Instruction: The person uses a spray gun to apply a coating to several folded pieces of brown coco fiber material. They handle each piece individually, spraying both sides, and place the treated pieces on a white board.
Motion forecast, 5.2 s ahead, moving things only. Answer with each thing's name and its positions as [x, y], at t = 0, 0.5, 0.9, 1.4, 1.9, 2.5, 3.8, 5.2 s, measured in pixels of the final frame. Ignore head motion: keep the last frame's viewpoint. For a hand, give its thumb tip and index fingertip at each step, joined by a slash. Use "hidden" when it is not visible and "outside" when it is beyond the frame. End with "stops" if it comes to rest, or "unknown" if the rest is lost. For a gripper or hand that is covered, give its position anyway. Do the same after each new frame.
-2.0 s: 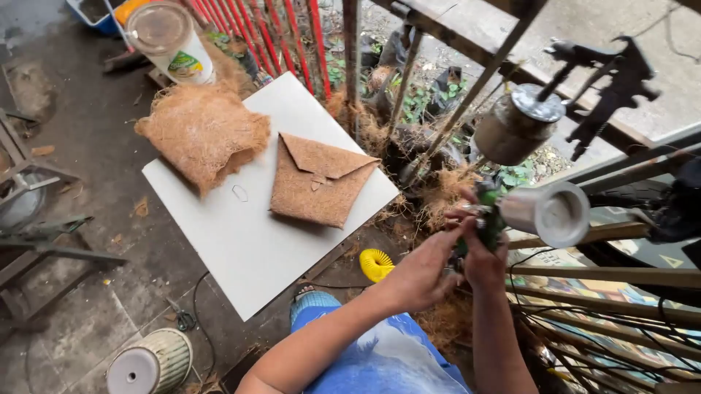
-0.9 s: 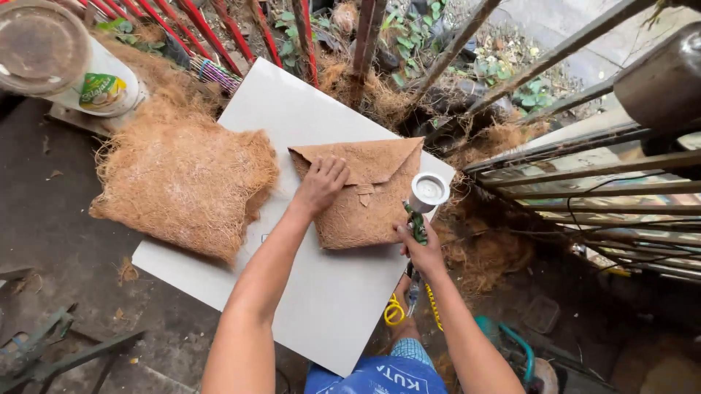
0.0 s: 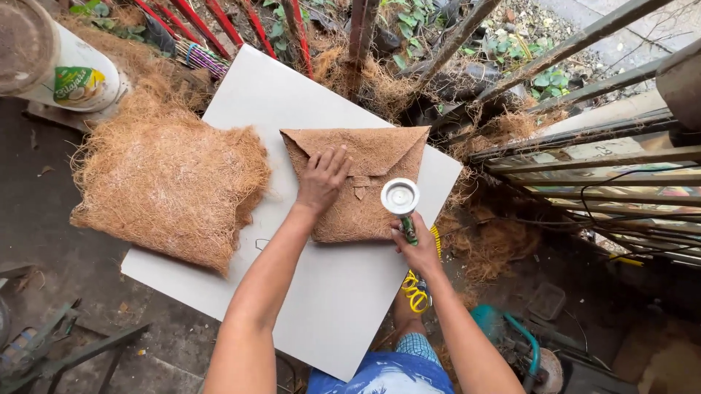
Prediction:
brown coco fiber envelope pouch: [357, 184] [360, 180] [359, 183] [370, 175] [371, 179] [373, 183] [382, 184] outside
green spray gun with silver cup: [405, 221] [405, 229] [405, 230] [403, 235] [432, 182] [435, 159] [449, 227] outside
yellow coiled air hose: [417, 287] [436, 262] [439, 261] [440, 258] [446, 275] [447, 267] [436, 289] outside
left hand: [343, 168]/[349, 162] [338, 184]/[318, 149] [342, 171]/[334, 171] [351, 159]/[345, 155] [358, 174]/[348, 166] [363, 191]/[344, 170] [366, 168]/[359, 149] [304, 326]/[315, 311]
right hand: [392, 233]/[402, 209] [395, 234]/[403, 212] [396, 235]/[403, 214] [395, 241]/[400, 217] [408, 202]/[410, 202] [417, 172]/[415, 161] [429, 237]/[430, 244] outside

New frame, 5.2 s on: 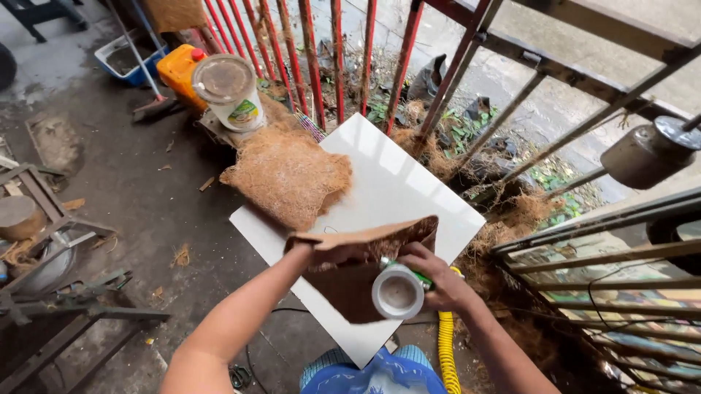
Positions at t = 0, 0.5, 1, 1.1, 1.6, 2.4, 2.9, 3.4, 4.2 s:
brown coco fiber envelope pouch: [356, 268] [366, 289] [376, 282] [391, 276] [415, 257] [413, 277] [416, 305] [409, 304] [444, 243]
green spray gun with silver cup: [407, 279] [410, 306] [442, 285] [458, 277] [465, 277] [470, 329] [450, 350] [447, 347] [480, 291]
yellow coiled air hose: [446, 339] [465, 360] [481, 358] [484, 354] [485, 351] [492, 390] [433, 376] [395, 381] [413, 349]
left hand: [365, 253]/[370, 258] [385, 281]/[386, 294] [381, 279]/[396, 288] [384, 285]/[400, 288] [398, 268]/[400, 248] [414, 246]/[403, 230] [410, 287]/[420, 287] [394, 272]/[408, 264] [432, 230]/[438, 221]
right hand: [401, 296]/[392, 267] [416, 318]/[398, 294] [438, 297]/[428, 269] [448, 288]/[441, 266] [454, 286]/[453, 271] [463, 339]/[459, 316] [431, 349]/[441, 341] [426, 345]/[432, 343] [460, 292]/[463, 295]

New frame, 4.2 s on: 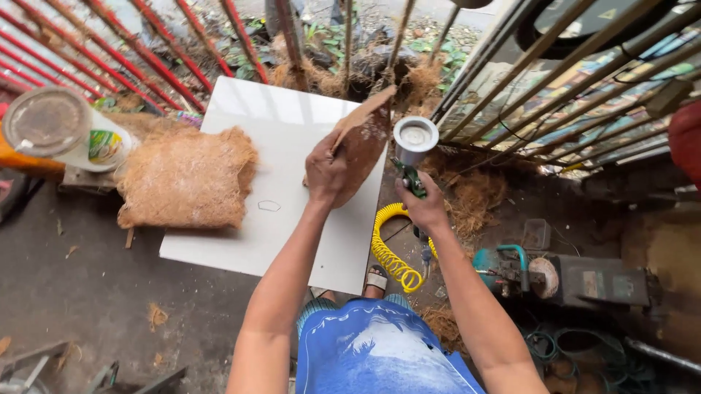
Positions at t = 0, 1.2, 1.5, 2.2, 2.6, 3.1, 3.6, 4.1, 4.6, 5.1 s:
brown coco fiber envelope pouch: [359, 148] [351, 145] [349, 144] [346, 143] [345, 141] [350, 129] [350, 126] [343, 132] [336, 138] [349, 146]
green spray gun with silver cup: [411, 170] [391, 140] [387, 141] [379, 157] [367, 171] [360, 182] [356, 190] [358, 179] [369, 148] [390, 149]
yellow coiled air hose: [386, 250] [380, 242] [377, 245] [380, 252] [384, 263] [391, 272] [389, 278] [390, 268] [383, 256] [381, 250]
left hand: [342, 143]/[344, 132] [335, 133]/[341, 123] [333, 133]/[339, 123] [332, 131]/[340, 122] [333, 132]/[339, 121] [331, 133]/[338, 122] [326, 130]/[332, 121] [324, 130]/[330, 121] [311, 135]/[316, 124] [333, 143]/[339, 134]
right hand: [395, 181]/[400, 182] [378, 154]/[383, 166] [373, 155]/[379, 167] [368, 175]/[374, 185] [363, 191]/[369, 197] [356, 204]/[364, 210] [351, 209]/[358, 216] [353, 197]/[360, 204] [358, 164]/[364, 178] [378, 169]/[383, 181]

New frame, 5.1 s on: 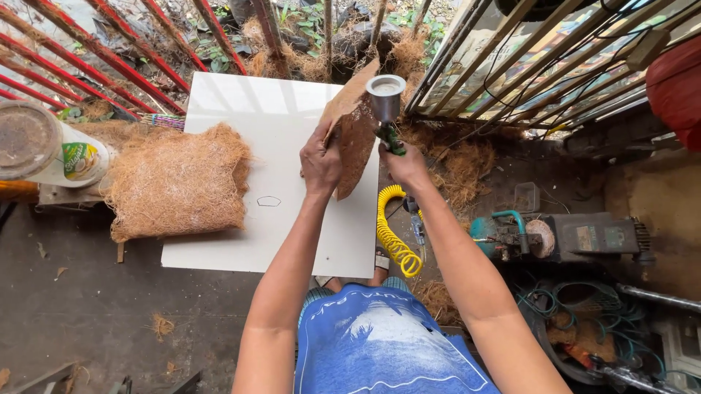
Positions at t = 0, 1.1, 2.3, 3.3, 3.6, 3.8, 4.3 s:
brown coco fiber envelope pouch: [350, 131] [348, 126] [315, 115] [315, 171] [321, 179] [322, 167] [327, 186]
green spray gun with silver cup: [389, 130] [379, 179] [350, 138] [358, 150] [359, 148] [366, 155] [371, 172]
yellow coiled air hose: [391, 233] [401, 256] [430, 208] [423, 222] [389, 220] [387, 217] [395, 217]
left hand: [334, 130]/[340, 120] [331, 126]/[335, 114] [287, 133]/[281, 117] [333, 212]/[283, 186] [336, 224]/[286, 199] [257, 198]/[242, 194] [284, 165]/[262, 138]
right hand: [379, 152]/[384, 163] [374, 199]/[381, 208] [340, 155]/[346, 163] [363, 170]/[368, 157] [369, 162]/[365, 151] [369, 171]/[365, 155] [366, 175]/[363, 157]

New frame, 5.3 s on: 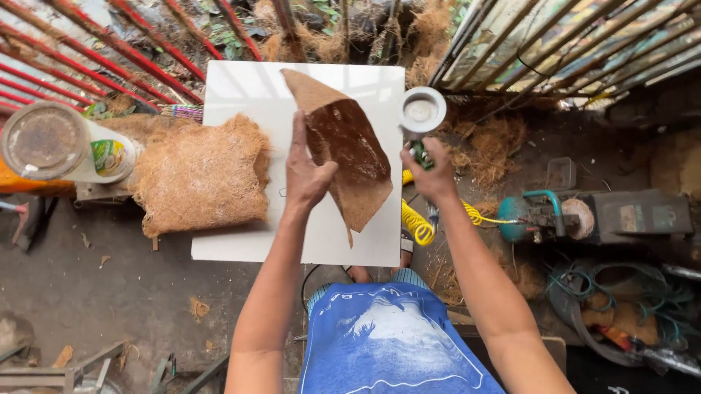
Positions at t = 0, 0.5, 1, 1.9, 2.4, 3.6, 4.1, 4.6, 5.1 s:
brown coco fiber envelope pouch: [343, 148] [351, 152] [349, 149] [350, 151] [348, 148] [362, 130] [362, 129] [357, 134] [353, 136]
green spray gun with silver cup: [419, 146] [362, 150] [376, 150] [385, 167] [378, 171] [402, 155] [386, 134] [383, 133] [370, 129]
yellow coiled air hose: [418, 222] [462, 184] [459, 184] [461, 187] [464, 186] [462, 196] [471, 191] [476, 185] [484, 179]
left hand: [330, 166]/[297, 108] [336, 168]/[302, 110] [330, 174]/[303, 110] [333, 176]/[303, 111] [330, 177]/[300, 113] [352, 140]/[318, 74] [349, 132]/[308, 70] [341, 138]/[300, 78] [336, 139]/[293, 81]
right hand: [400, 156]/[408, 151] [355, 167]/[370, 174] [369, 171]/[380, 177] [381, 185]/[387, 191] [368, 186]/[379, 196] [389, 171]/[408, 181] [379, 154]/[398, 163] [376, 153]/[392, 163] [364, 143]/[381, 155]

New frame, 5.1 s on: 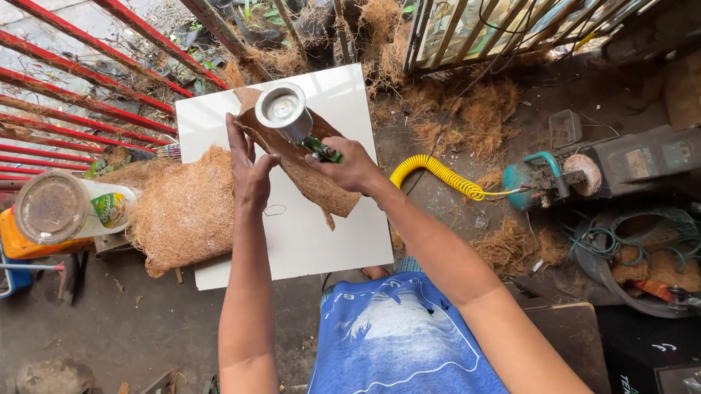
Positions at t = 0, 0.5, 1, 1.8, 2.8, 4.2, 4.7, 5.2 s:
brown coco fiber envelope pouch: [298, 153] [296, 158] [292, 149] [275, 124] [148, 234] [119, 210] [119, 208] [124, 208]
green spray gun with silver cup: [310, 143] [321, 160] [339, 185] [363, 179] [218, 242] [199, 238] [212, 207] [218, 188]
yellow coiled air hose: [435, 169] [438, 173] [437, 176] [411, 187] [316, 253] [270, 288] [276, 299] [284, 293]
left hand: [279, 161]/[227, 114] [279, 169]/[229, 117] [273, 169]/[229, 116] [249, 175]/[229, 165] [192, 270]/[168, 268] [159, 266]/[131, 248] stops
right hand: [306, 159]/[328, 166] [312, 176]/[334, 181] [333, 203]/[350, 205] [353, 200]/[367, 208] [218, 260]/[232, 254] [198, 256]/[213, 256] [212, 225]/[226, 227] [220, 203]/[231, 208]

